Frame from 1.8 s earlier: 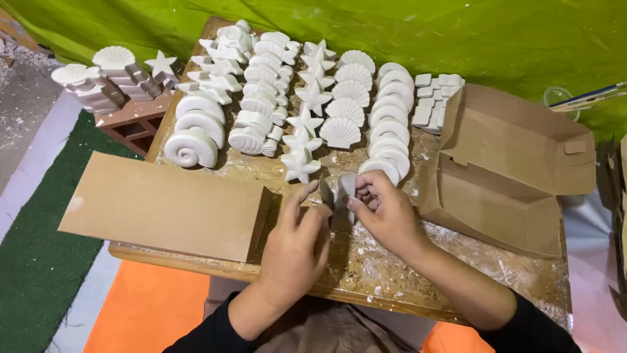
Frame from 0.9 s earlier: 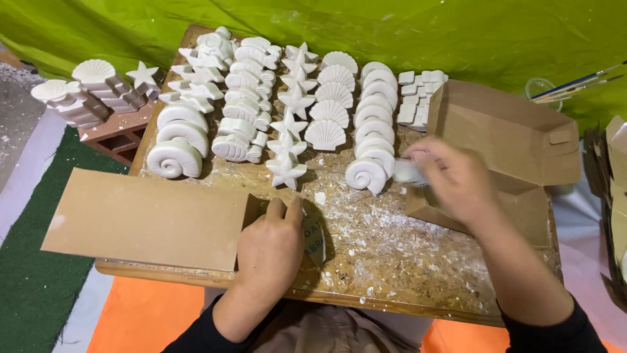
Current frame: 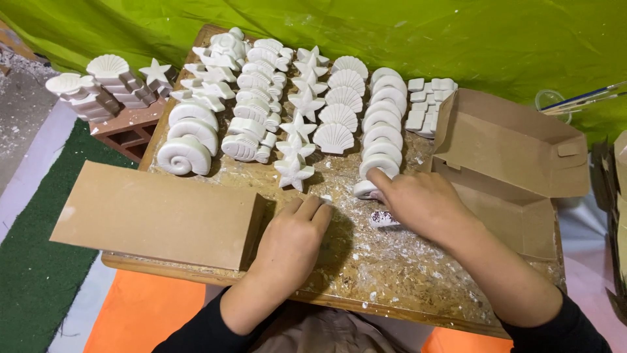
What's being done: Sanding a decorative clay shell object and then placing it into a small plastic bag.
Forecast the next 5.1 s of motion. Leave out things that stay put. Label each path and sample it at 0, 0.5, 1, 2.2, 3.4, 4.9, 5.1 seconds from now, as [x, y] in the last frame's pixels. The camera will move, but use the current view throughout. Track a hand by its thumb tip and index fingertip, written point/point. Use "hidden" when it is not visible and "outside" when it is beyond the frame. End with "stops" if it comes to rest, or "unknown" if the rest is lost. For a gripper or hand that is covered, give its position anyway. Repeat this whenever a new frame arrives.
white spiral clay shell: [368, 189] [381, 189] [355, 195] [352, 176] [350, 181] [344, 173] [340, 173]
light gray folded sandpaper: [384, 219] [403, 217] [409, 185] [372, 169] [368, 176] [353, 203] [363, 181]
dark printed sandpaper piece: [324, 224] [320, 202] [315, 178] [315, 178] [315, 178] hidden hidden
left hand: [314, 218]/[324, 216] [332, 200]/[337, 182] [330, 170]/[359, 178] [330, 161]/[360, 166] [346, 165]/[374, 162] [320, 156]/[355, 153] [316, 157]/[349, 153]
right hand: [379, 195]/[384, 192] [392, 191]/[384, 180] [433, 160]/[382, 163] [367, 201]/[360, 166] [359, 198]/[356, 173] [344, 225]/[338, 198] [354, 205]/[349, 176]

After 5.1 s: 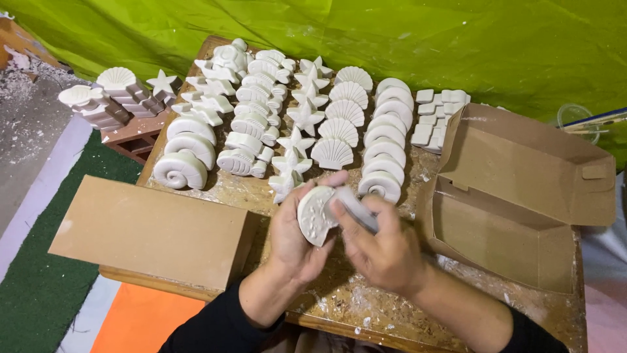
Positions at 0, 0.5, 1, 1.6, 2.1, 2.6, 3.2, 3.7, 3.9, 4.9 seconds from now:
white spiral clay shell: [317, 215] [322, 214] [329, 218] [325, 220] [327, 218] [322, 214] [317, 214] [320, 220] [324, 221] [332, 227]
light gray folded sandpaper: [356, 209] [352, 222] [342, 242] [354, 212] [340, 236] [336, 240] [335, 247] [347, 225] [358, 210] [349, 222]
left hand: [308, 181]/[342, 178] [310, 182]/[345, 178] [319, 187]/[353, 182] [318, 187]/[354, 185] [315, 189]/[352, 184] [309, 185]/[345, 178] [299, 186]/[335, 178] [306, 189]/[340, 182] [314, 189]/[348, 177] [330, 188]/[353, 197]
right hand: [346, 233]/[340, 204] [348, 243]/[338, 217] [335, 260]/[339, 239] [346, 227]/[349, 225] [335, 249]/[335, 254] [335, 260]/[323, 239] [329, 272]/[326, 246] [336, 248]/[330, 218] [346, 235]/[341, 209] [349, 243]/[325, 222]

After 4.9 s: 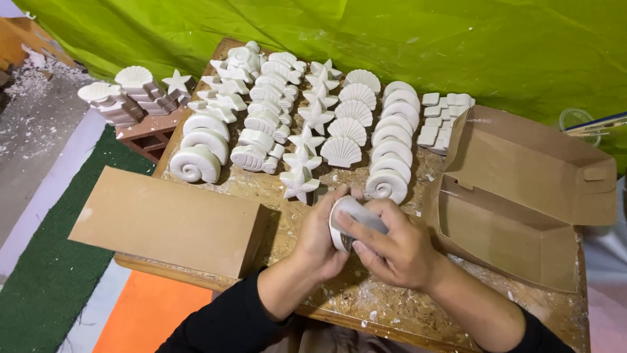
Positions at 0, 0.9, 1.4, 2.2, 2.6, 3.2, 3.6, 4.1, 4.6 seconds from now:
white spiral clay shell: [343, 223] [338, 213] [337, 221] [343, 228] [342, 227] [323, 210] [324, 211] stops
light gray folded sandpaper: [361, 217] [351, 241] [360, 221] [379, 199] [380, 197] [353, 228] [364, 213] [360, 218] [349, 237]
left hand: [343, 185]/[364, 194] [341, 181]/[350, 189] [319, 185]/[347, 190] [328, 207]/[351, 205] [328, 207]/[350, 201] [313, 185]/[331, 183] [312, 185]/[331, 183] [316, 183]/[322, 185] [323, 190]/[323, 193]
right hand: [360, 237]/[338, 216] [351, 259]/[335, 239] [355, 243]/[344, 221] [371, 221]/[366, 194] [371, 224]/[366, 191] [348, 244]/[339, 219] [362, 232]/[349, 209] [355, 237]/[345, 217] [344, 260]/[333, 235]

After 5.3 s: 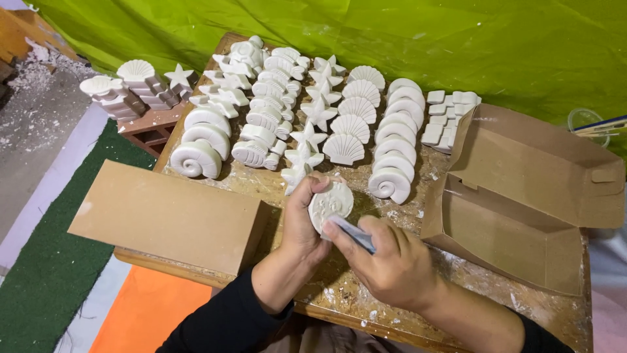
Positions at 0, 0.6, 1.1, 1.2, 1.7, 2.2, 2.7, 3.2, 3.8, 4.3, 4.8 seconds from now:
white spiral clay shell: [330, 206] [333, 208] [336, 219] [338, 212] [337, 222] [337, 222] [335, 222] [342, 222] [344, 218] [343, 225] [336, 221]
light gray folded sandpaper: [352, 232] [351, 238] [359, 221] [349, 233] [370, 210] [372, 210] [370, 218] [359, 231] [351, 242] [362, 232] [376, 210]
left hand: [326, 183]/[322, 188] [328, 186]/[325, 190] [335, 188]/[332, 194] [331, 186]/[333, 193] [338, 190]/[329, 204] [336, 191]/[330, 202] [334, 192]/[331, 201] [338, 192]/[336, 200] [338, 194]/[336, 201] [344, 199]/[338, 200] [332, 190]/[326, 202]
right hand: [344, 250]/[329, 226] [343, 254]/[331, 233] [346, 237]/[338, 213] [345, 249]/[333, 228] [360, 230]/[349, 204] [368, 230]/[354, 203] [365, 236]/[351, 213] [350, 246]/[340, 223] [346, 264]/[333, 236] [352, 247]/[341, 223] [373, 221]/[357, 203]

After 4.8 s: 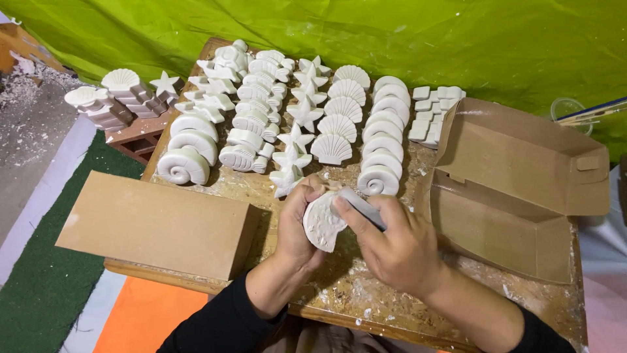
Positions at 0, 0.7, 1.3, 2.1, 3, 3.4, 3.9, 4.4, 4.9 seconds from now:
white spiral clay shell: [324, 221] [320, 215] [322, 214] [323, 213] [329, 215] [317, 215] [315, 212] [323, 225] [326, 228]
light gray folded sandpaper: [362, 208] [347, 237] [341, 243] [343, 241] [338, 239] [355, 206] [340, 247] [350, 213] [354, 210]
left hand: [318, 190]/[313, 202] [308, 187]/[308, 194] [311, 183]/[314, 194] [315, 182]/[316, 188] [324, 190]/[322, 201] [308, 187]/[307, 195] [303, 185]/[303, 188] [321, 197]/[318, 206] [329, 195]/[317, 209]
right hand: [360, 219]/[342, 202] [343, 253]/[331, 233] [335, 253]/[320, 233] [352, 247]/[321, 234] [329, 258]/[322, 234] [355, 223]/[341, 203] [344, 257]/[321, 237] [351, 234]/[337, 212] [353, 227]/[342, 208]

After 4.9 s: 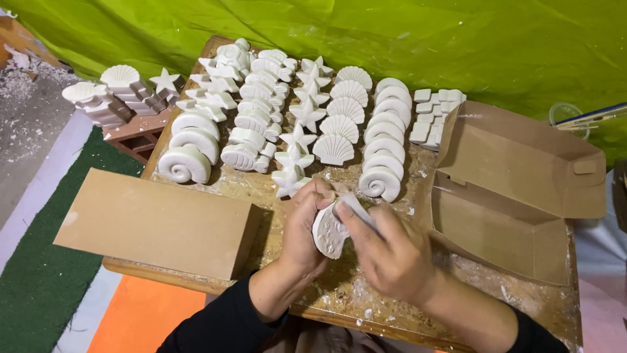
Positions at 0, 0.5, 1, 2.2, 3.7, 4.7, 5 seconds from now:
white spiral clay shell: [330, 229] [331, 218] [324, 221] [327, 226] [320, 212] [321, 206] [316, 211]
light gray folded sandpaper: [359, 212] [340, 248] [358, 214] [360, 212] [354, 219] [338, 223] [337, 246]
left hand: [332, 197]/[321, 211] [327, 195]/[322, 200] [322, 192]/[316, 202] [327, 197]/[317, 208] [313, 187]/[325, 187] [320, 186]/[327, 183] [312, 180]/[318, 182]
right hand: [356, 229]/[346, 210] [340, 260]/[323, 245] [359, 225]/[343, 210] [364, 222]/[346, 210] [354, 239]/[339, 220] [335, 234]/[319, 218] [341, 246]/[320, 244]

